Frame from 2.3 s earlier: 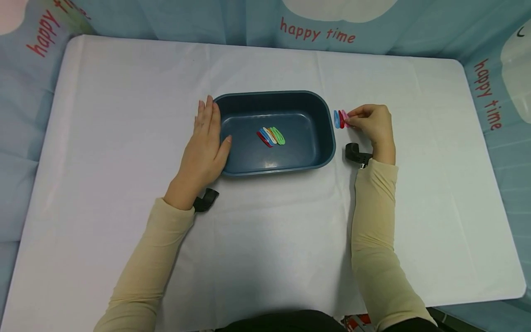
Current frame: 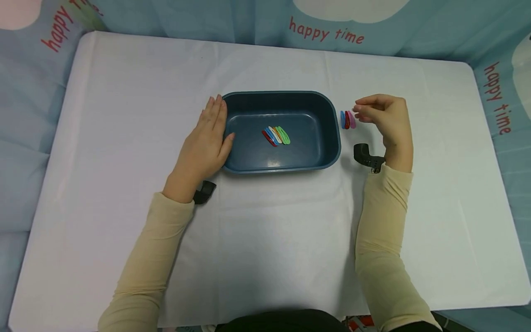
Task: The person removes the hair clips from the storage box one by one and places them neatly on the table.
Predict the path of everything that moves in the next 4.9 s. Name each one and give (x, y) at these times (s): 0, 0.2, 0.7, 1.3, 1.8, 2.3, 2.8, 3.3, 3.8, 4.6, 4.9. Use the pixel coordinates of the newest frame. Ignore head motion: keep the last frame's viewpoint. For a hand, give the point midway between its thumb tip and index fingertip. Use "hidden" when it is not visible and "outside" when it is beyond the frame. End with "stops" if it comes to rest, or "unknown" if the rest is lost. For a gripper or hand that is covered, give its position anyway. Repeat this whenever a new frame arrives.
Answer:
green hair clip: (285, 135) (285, 135) (285, 135) (285, 135) (285, 135) (285, 135) (283, 134) (285, 135) (284, 128) (285, 125) (287, 122)
right hand: (352, 103) (341, 103) (306, 109) (280, 115) (278, 125) (281, 130) (280, 132) (281, 134) (281, 129) (280, 123) (282, 120)

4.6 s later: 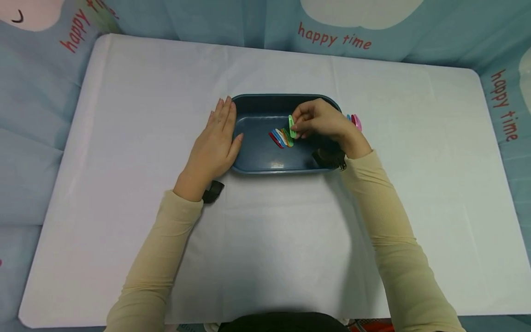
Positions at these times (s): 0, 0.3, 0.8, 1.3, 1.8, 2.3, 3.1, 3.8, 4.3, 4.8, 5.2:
green hair clip: (293, 127) (295, 124) (314, 120) (327, 121) (339, 119) (359, 115) (364, 122) stops
right hand: (287, 125) (290, 122) (309, 119) (324, 119) (337, 119) (356, 114) (363, 119) stops

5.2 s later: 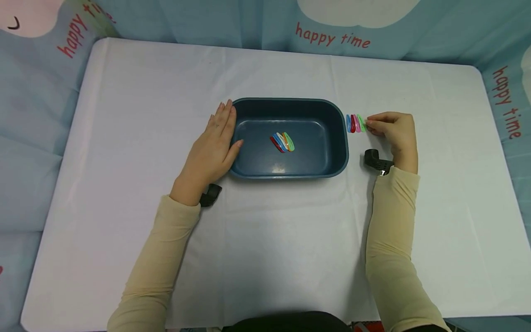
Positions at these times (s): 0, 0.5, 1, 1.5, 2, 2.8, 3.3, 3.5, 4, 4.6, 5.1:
right hand: (364, 120) (366, 117) (363, 109) (350, 107) (340, 110) (303, 121) (285, 129) (286, 132) (289, 138) stops

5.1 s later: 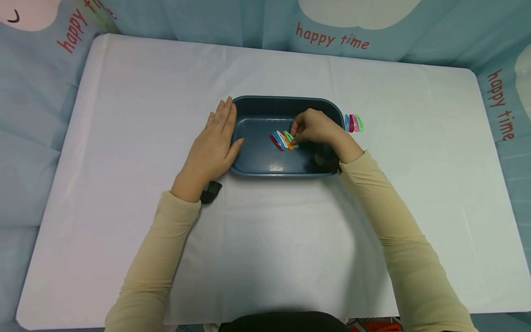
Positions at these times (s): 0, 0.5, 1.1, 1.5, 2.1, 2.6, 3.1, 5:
green hair clip: (290, 138) (292, 135) (290, 132) (291, 129) (297, 120) (315, 109) (339, 106) (367, 121)
right hand: (287, 139) (288, 135) (288, 132) (289, 129) (294, 121) (312, 110) (338, 107) (365, 121)

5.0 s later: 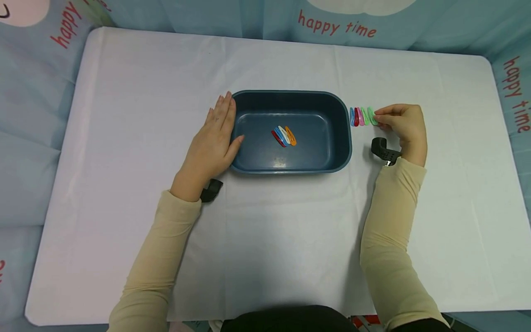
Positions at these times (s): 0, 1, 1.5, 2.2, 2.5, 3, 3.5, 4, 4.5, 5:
right hand: (371, 115) (367, 113) (366, 114) (372, 107) (370, 103) (361, 97) (341, 99) (325, 104) (311, 110) (301, 116)

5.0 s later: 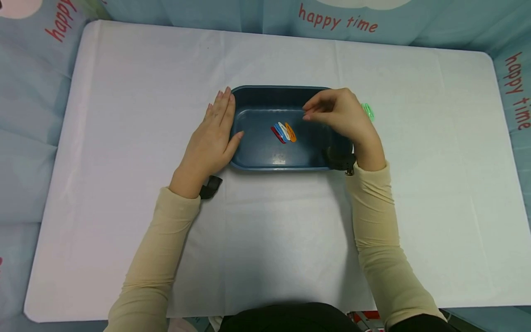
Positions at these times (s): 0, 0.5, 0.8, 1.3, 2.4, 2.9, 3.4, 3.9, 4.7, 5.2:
orange hair clip: (290, 132) (290, 132) (290, 132) (290, 132) (291, 133) (293, 132) (293, 125) (299, 115) (323, 106) (336, 102)
right hand: (302, 113) (296, 114) (294, 115) (290, 123) (290, 132) (292, 131) (291, 123) (297, 117) (322, 106) (334, 102)

